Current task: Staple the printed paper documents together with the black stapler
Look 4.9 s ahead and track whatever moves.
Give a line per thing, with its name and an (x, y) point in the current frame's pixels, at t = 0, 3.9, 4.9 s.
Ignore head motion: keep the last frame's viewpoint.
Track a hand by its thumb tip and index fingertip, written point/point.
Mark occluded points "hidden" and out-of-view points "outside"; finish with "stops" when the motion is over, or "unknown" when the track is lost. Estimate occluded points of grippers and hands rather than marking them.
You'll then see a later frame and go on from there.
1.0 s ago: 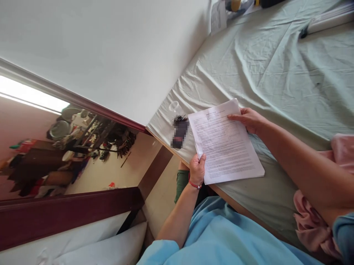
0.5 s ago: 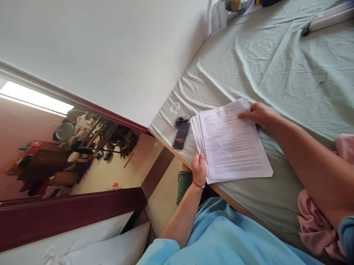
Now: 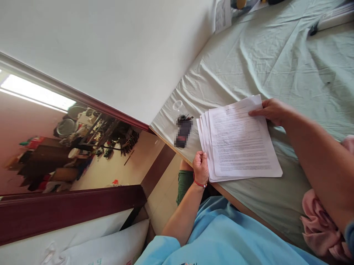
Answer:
right hand: (247, 115)/(247, 113) (246, 112)/(246, 108) (251, 102)/(254, 106)

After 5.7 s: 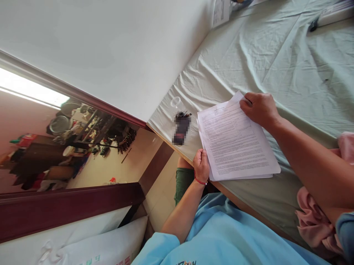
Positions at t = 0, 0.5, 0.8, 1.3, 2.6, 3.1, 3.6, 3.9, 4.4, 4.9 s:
stack of printed papers: (237, 141) (234, 141) (235, 143) (242, 164) (242, 171) (241, 168) (242, 169) stops
left hand: (204, 149)/(207, 153) (204, 149)/(207, 155) (206, 149)/(207, 155) (213, 159)/(213, 166) (209, 138)/(211, 141) stops
right hand: (243, 103)/(247, 108) (242, 104)/(243, 110) (241, 109)/(240, 103) (233, 116)/(231, 117) (228, 126)/(229, 128) (223, 124)/(222, 129) (222, 126)/(222, 128) (222, 126)/(223, 130) (222, 127)/(219, 132) (217, 127)/(219, 134)

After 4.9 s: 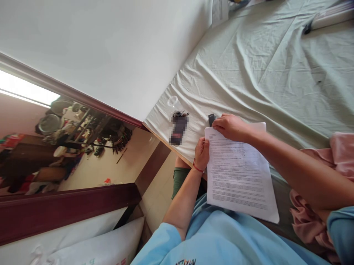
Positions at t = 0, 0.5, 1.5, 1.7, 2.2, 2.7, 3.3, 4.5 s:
stack of printed papers: (240, 170) (243, 178) (243, 180) (244, 183) (244, 182) (247, 175) (247, 177) (248, 179)
left hand: (208, 139)/(210, 142) (219, 142)/(214, 151) (212, 142)/(213, 149) (213, 144)/(211, 153) (210, 137)/(210, 140) (209, 134)/(210, 136) (213, 134)/(216, 126) (213, 132)/(216, 125)
right hand: (214, 127)/(216, 134) (209, 130)/(213, 135) (223, 130)/(224, 135) (224, 134)/(225, 139) (223, 135)/(224, 139) (224, 130)/(225, 134) (224, 130)/(224, 134) (225, 133)/(225, 137)

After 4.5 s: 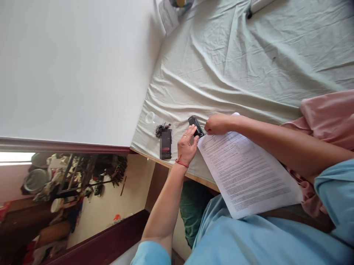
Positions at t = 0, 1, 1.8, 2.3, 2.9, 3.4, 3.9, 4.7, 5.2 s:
stack of printed papers: (244, 169) (224, 162) (217, 158) (216, 153) (216, 149) (210, 162) (217, 150) (216, 150) (210, 162)
black stapler: (196, 126) (192, 119) stops
left hand: (198, 136)/(198, 127) (198, 168)/(206, 169) (197, 171)/(205, 171) (196, 168)/(203, 165) (197, 164)/(204, 161) unknown
right hand: (209, 132)/(212, 135) (201, 119)/(204, 124) (206, 116)/(206, 117) (207, 112)/(205, 114) (211, 116)/(212, 114) (231, 228)/(236, 221) (213, 112)/(208, 107) (213, 109)/(217, 114) (221, 235)/(230, 222)

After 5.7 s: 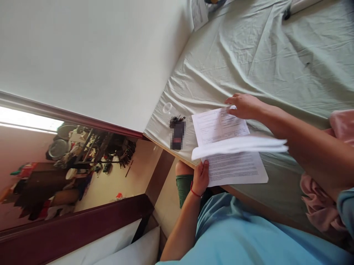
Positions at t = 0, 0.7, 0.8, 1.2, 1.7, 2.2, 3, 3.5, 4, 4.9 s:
stack of printed papers: (229, 147) (228, 148) (228, 149) (228, 148) (227, 147) (228, 148) (240, 161) (244, 169) (248, 178) (251, 174)
left hand: (209, 159)/(211, 162) (207, 159)/(213, 160) (207, 159)/(212, 159) (208, 158)/(212, 158) (209, 158)/(210, 164) (207, 160)/(211, 160) (214, 174)/(220, 175) (206, 149)/(210, 152) (208, 154)/(214, 155) (208, 141)/(208, 144)
right hand: (228, 111)/(225, 106) (229, 110)/(228, 110) (228, 109)/(227, 109) (228, 110)/(231, 114) (237, 153)/(245, 151) (224, 99)/(221, 104) (216, 118)/(217, 124) (213, 124)/(214, 131) (215, 130)/(219, 136) (223, 129)/(224, 133)

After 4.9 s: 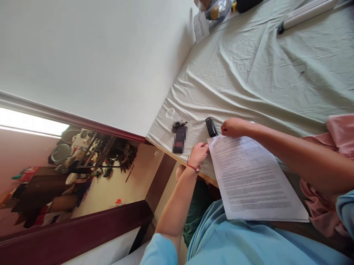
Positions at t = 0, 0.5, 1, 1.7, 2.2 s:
left hand: (209, 145)/(209, 147) (209, 138)/(211, 139) (205, 140)/(211, 132) (208, 146)/(216, 133) (199, 138)/(201, 137)

